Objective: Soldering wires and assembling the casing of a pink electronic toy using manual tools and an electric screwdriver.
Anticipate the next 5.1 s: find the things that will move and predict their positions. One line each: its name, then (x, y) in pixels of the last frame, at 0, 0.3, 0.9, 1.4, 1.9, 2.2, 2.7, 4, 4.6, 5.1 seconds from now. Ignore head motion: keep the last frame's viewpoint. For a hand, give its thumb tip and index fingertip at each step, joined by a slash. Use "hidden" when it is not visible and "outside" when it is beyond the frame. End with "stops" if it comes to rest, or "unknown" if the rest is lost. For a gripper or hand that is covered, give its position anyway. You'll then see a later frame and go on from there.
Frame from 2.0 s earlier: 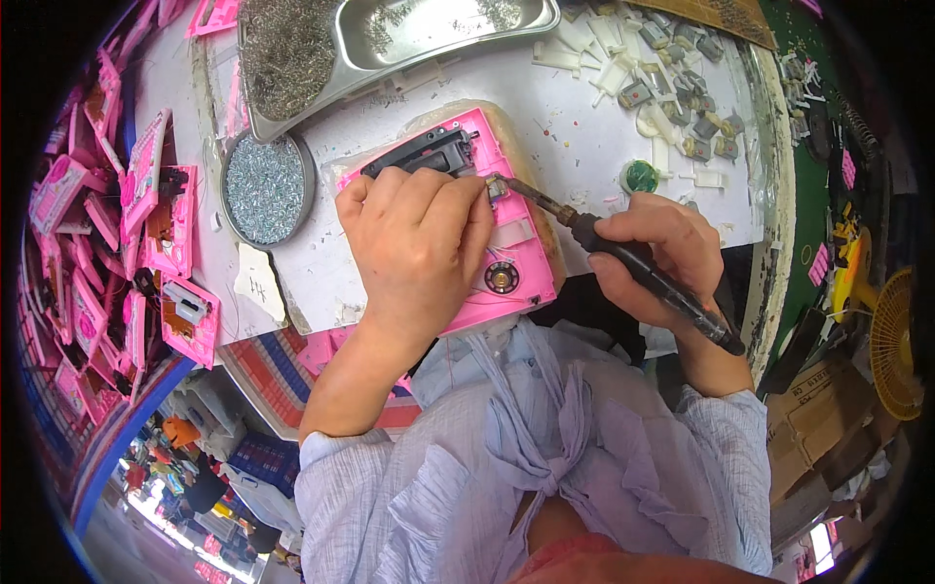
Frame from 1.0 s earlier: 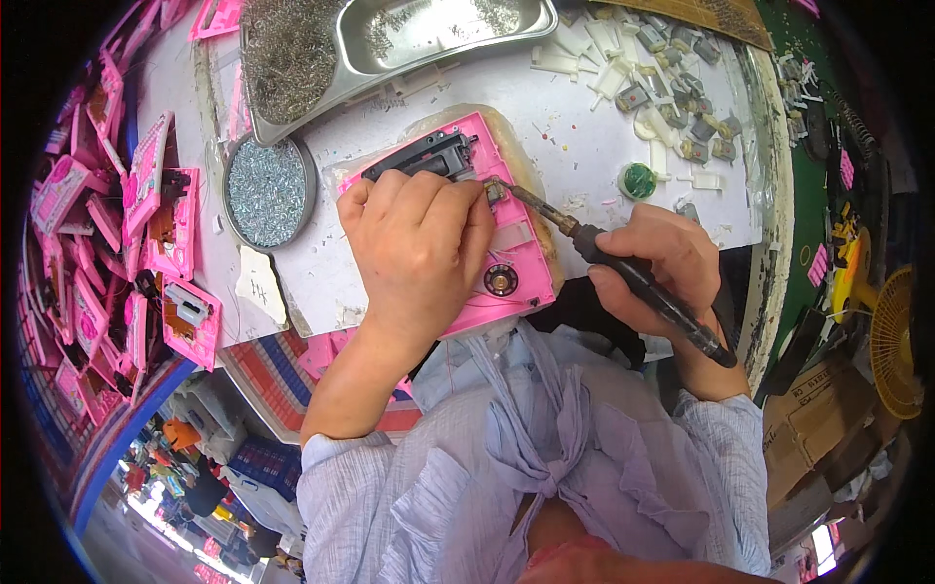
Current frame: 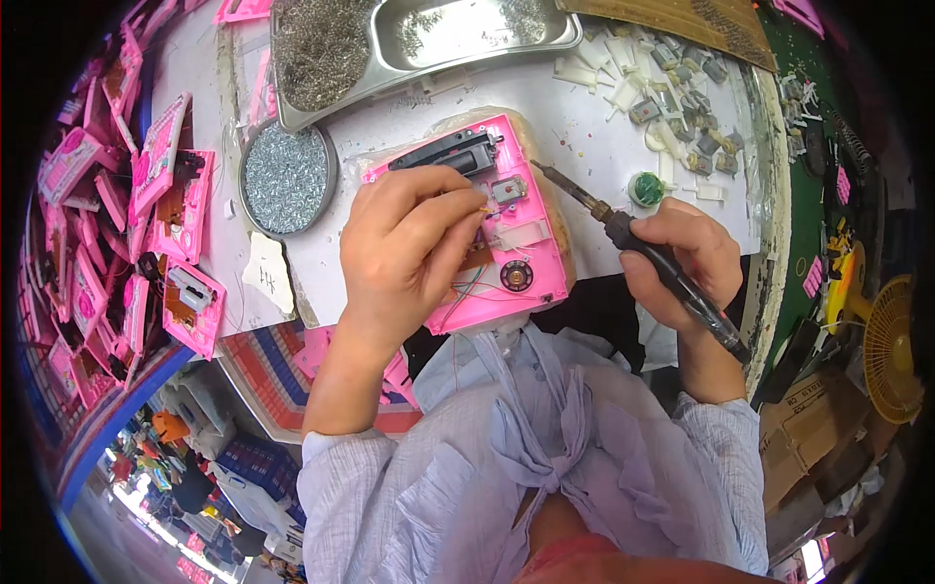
black soldering iron: (647, 251) (650, 248) (631, 253) (637, 256) (642, 257) (645, 258) (646, 261) (634, 243) (602, 241) (598, 244)
left hand: (466, 218)/(472, 197) (493, 202)/(496, 189) (504, 195)/(499, 193) (503, 197)/(499, 193) (497, 194)/(499, 188) (495, 195)/(497, 189) (502, 197)/(502, 185) (466, 208)/(463, 197) (450, 205)/(444, 204) (449, 207)/(441, 208)
right hand: (621, 253)/(640, 221) (622, 250)/(643, 220) (604, 257)/(622, 226) (609, 259)/(624, 231) (613, 260)/(633, 231) (618, 263)/(637, 235) (620, 263)/(641, 238) (602, 245)/(623, 210) (566, 255)/(585, 213) (570, 255)/(583, 216)

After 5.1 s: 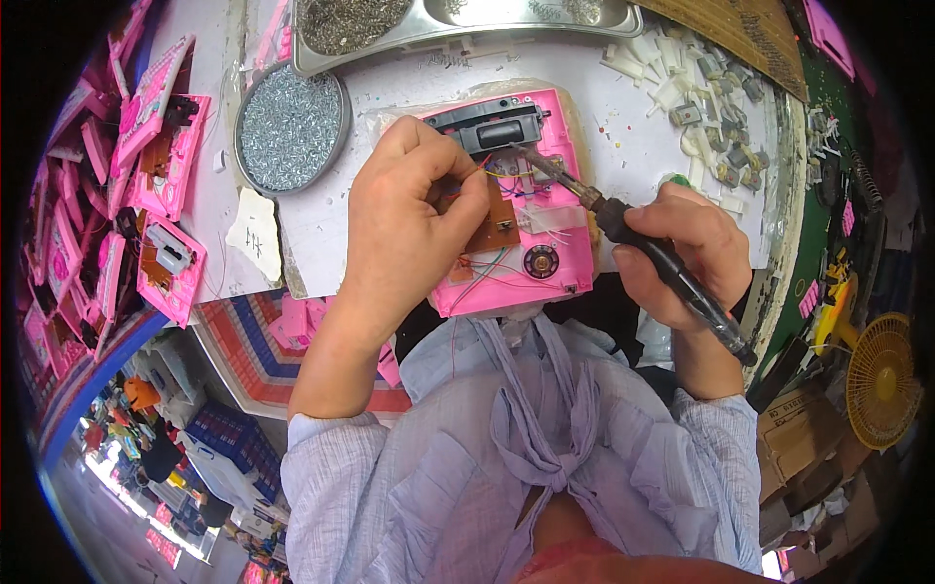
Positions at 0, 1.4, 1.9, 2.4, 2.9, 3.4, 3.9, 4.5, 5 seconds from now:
black soldering iron: (643, 241) (627, 248) (636, 242) (617, 229) (617, 229) (654, 251) (696, 247) (581, 175) (650, 205)
left hand: (475, 179)/(466, 179) (472, 175)/(459, 177) (474, 175)/(459, 180) (468, 168)/(452, 176) (475, 170)/(456, 177) (475, 169)/(457, 176) (484, 214)/(474, 192) (526, 203)/(517, 196) (523, 217)/(526, 205)
right hand: (608, 248)/(633, 209) (594, 251)/(611, 225) (605, 247)/(621, 214) (584, 231)/(604, 198) (584, 232)/(601, 197) (622, 258)/(646, 222) (666, 249)/(693, 217) (555, 196)/(545, 135) (611, 221)/(626, 171)

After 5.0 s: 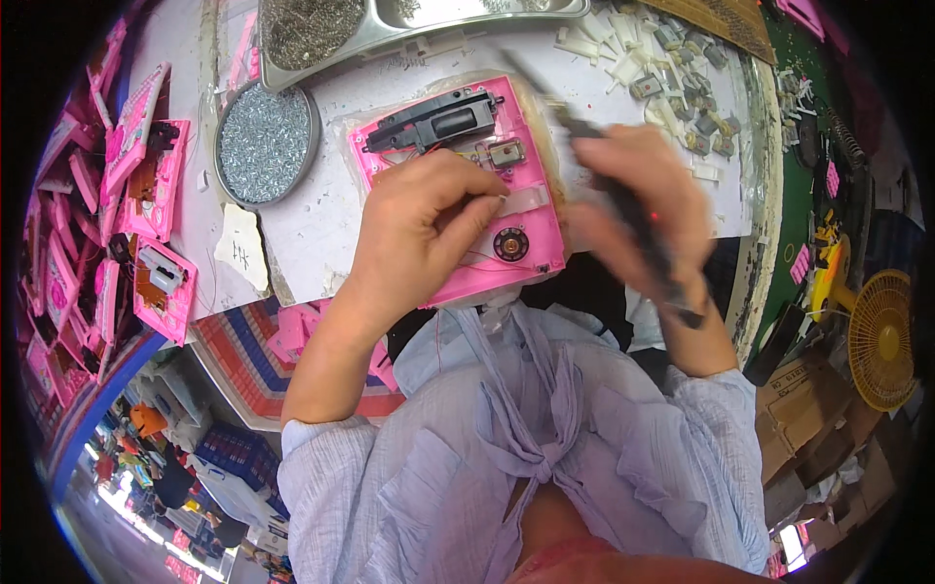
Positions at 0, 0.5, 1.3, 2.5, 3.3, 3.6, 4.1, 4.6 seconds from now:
black soldering iron: (606, 175) (639, 260) (645, 257) (640, 261) (692, 258) (889, 263) hidden hidden
left hand: (489, 205)/(490, 192) (481, 238)/(487, 221) (484, 239)/(491, 221) (484, 245)/(491, 227) (477, 247)/(486, 230) (481, 242)/(490, 229) (424, 242)/(433, 213) (466, 244)/(473, 214)
right hand: (572, 197)/(574, 143) (618, 271)/(606, 246) (626, 268)/(618, 244) (615, 273)/(606, 250) (684, 282)/(680, 242) (879, 246)/(881, 244) (844, 204)/(829, 172) (522, 162)/(553, 150)

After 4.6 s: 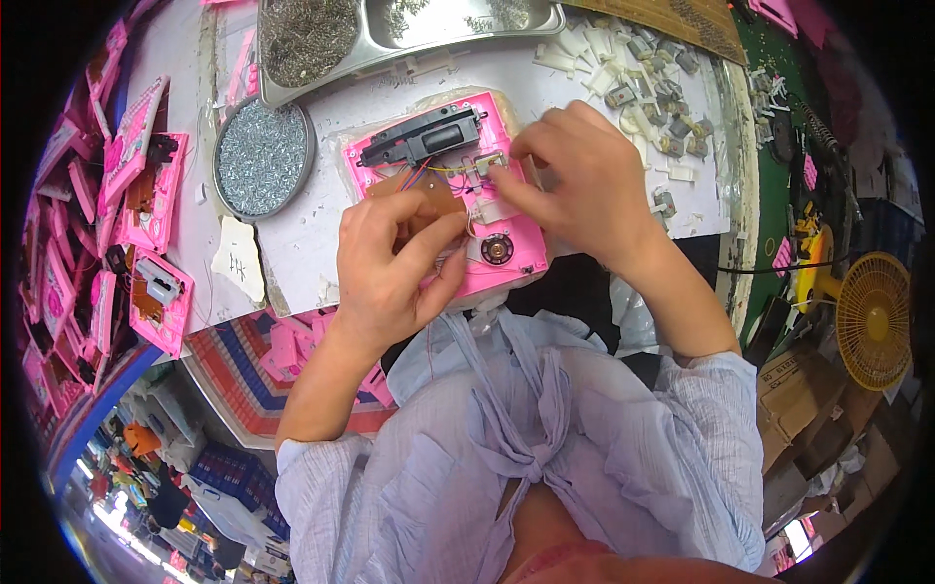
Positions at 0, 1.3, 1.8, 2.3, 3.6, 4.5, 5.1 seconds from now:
left hand: (454, 251)/(459, 221) (453, 183)/(457, 160) (469, 158)/(462, 142) (450, 157)/(462, 100) (411, 236)/(350, 173) (275, 184)/(266, 180) (282, 176)/(278, 178)
right hand: (504, 171)/(532, 159) (502, 207)/(505, 187) (769, 16)/(771, 4) unknown

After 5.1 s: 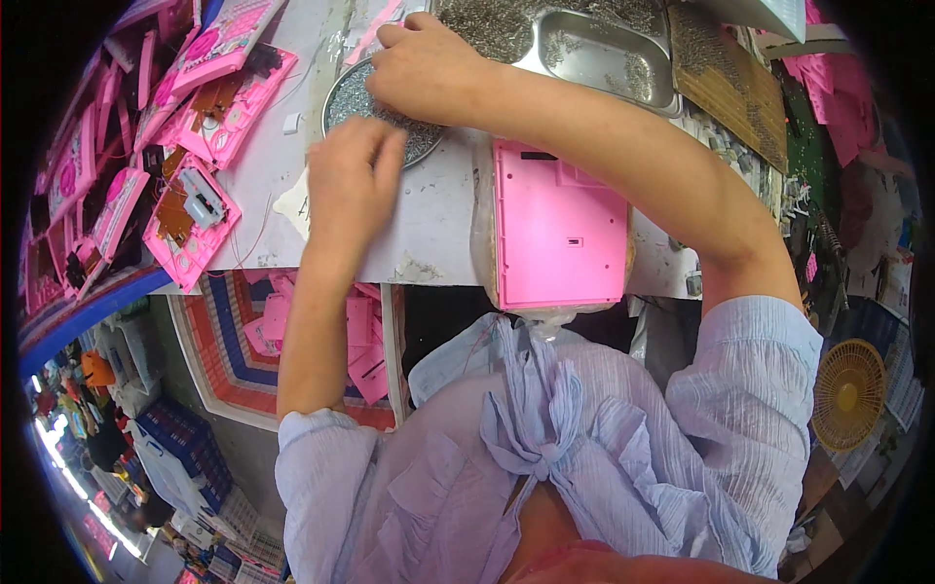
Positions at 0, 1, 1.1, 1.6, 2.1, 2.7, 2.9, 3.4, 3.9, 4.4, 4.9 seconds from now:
gray electric screwdriver: hidden hidden hidden hidden hidden hidden hidden hidden hidden (822, 244) (819, 315)
left hand: (404, 138)/(394, 139) (509, 173)/(480, 176) (506, 175)/(484, 183) (508, 173)/(479, 179) (411, 123)/(389, 124) (455, 160)/(456, 150) (586, 271)/(590, 257) (460, 168)/(450, 146) (367, 119)/(351, 131) (491, 183)/(485, 175) (586, 277)/(595, 266)
right hand: (393, 99)/(397, 83) (593, 119)/(590, 108) (473, 88)/(472, 70) (431, 65)/(437, 62) (624, 223)/(624, 213) (606, 226)/(609, 213) (622, 221)/(624, 205) (730, 123)/(731, 104) (755, 22)/outside (787, 243)/(786, 158) (782, 335)/(786, 254)

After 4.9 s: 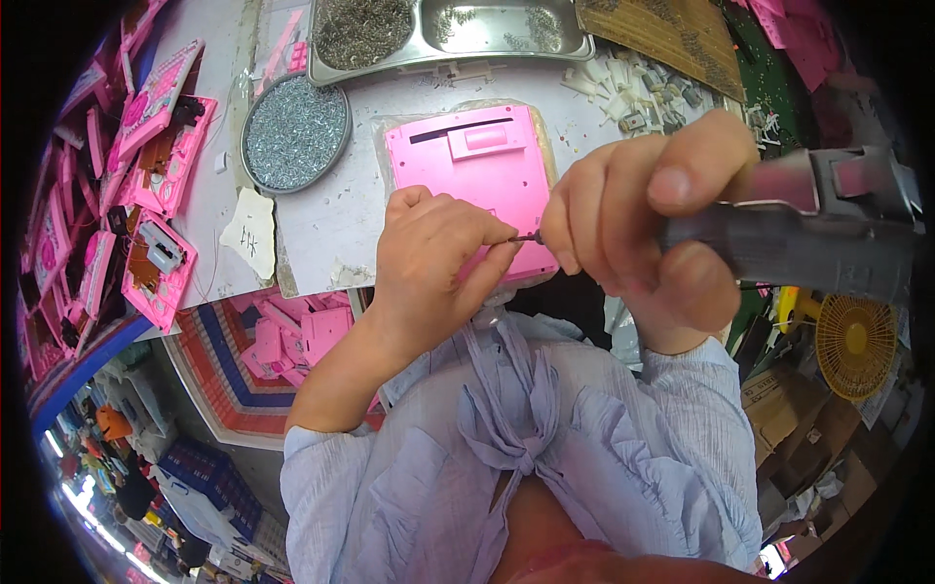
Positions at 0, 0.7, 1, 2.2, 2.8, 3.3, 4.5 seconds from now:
gray electric screwdriver: (760, 237) (795, 223) (790, 224) (693, 366) (733, 230) (675, 58) (474, 95)
left hand: (507, 251)/(509, 236) (519, 241)/(523, 234) (360, 145)/(353, 139) (498, 243)/(493, 239) (502, 247)/(494, 239) (505, 253)/(500, 246) (416, 213)/(411, 208)
right hand: (699, 279)/(677, 155) (779, 257)/(761, 132) (774, 261)/(752, 130) (566, 331)/(599, 311) (572, 236)/(607, 228) (544, 73)/(585, 90) (440, 168)/(402, 92)

